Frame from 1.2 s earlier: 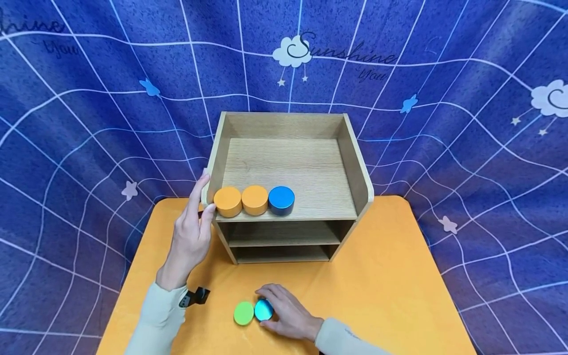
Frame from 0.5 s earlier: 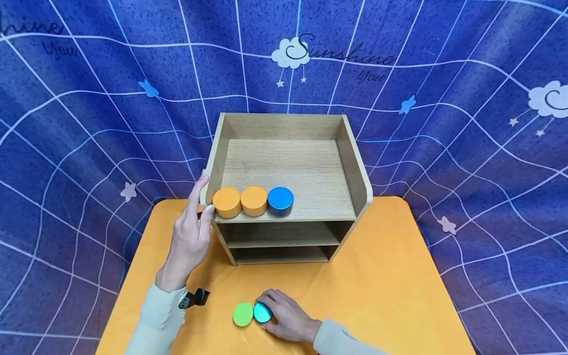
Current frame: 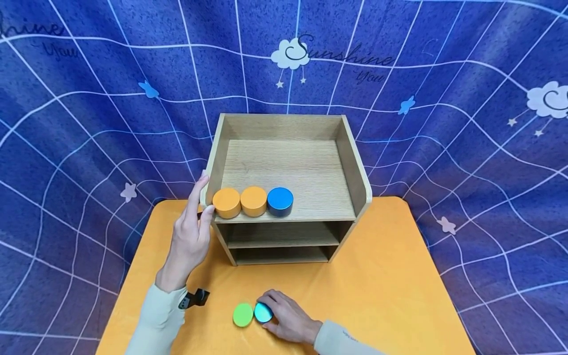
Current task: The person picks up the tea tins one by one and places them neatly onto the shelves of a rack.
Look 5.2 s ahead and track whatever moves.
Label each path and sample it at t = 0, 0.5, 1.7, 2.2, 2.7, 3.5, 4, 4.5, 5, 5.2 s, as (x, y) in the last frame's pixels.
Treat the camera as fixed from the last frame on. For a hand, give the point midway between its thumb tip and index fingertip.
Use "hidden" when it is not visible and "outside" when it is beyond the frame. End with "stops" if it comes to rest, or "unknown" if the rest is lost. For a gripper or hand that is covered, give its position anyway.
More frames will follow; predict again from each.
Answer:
blue tea tin: (264, 313) (271, 305) (287, 282) (301, 249) (311, 208) (307, 199) stops
right hand: (253, 312) (261, 305) (277, 283) (289, 249) (300, 208) (296, 198) (295, 199) (295, 198) (297, 198) (298, 202)

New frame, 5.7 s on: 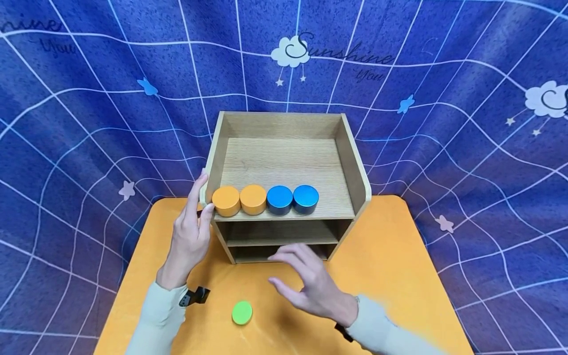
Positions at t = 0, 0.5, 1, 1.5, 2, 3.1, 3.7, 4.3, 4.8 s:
green tea tin: (242, 314) (242, 314) (242, 314) (242, 313) (242, 313) (246, 310) (258, 302) (282, 282) (313, 254)
right hand: (263, 268) (237, 304) (232, 312) (229, 320) (230, 317) (235, 312) (247, 304) (270, 286) (301, 256)

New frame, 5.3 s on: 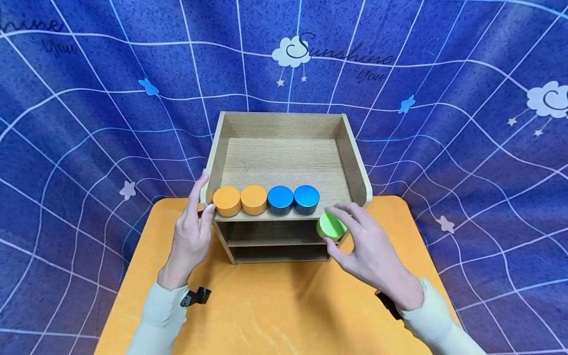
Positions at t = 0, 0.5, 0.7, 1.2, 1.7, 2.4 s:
green tea tin: (331, 225) (332, 205) (332, 202) stops
right hand: (321, 224) (322, 203) stops

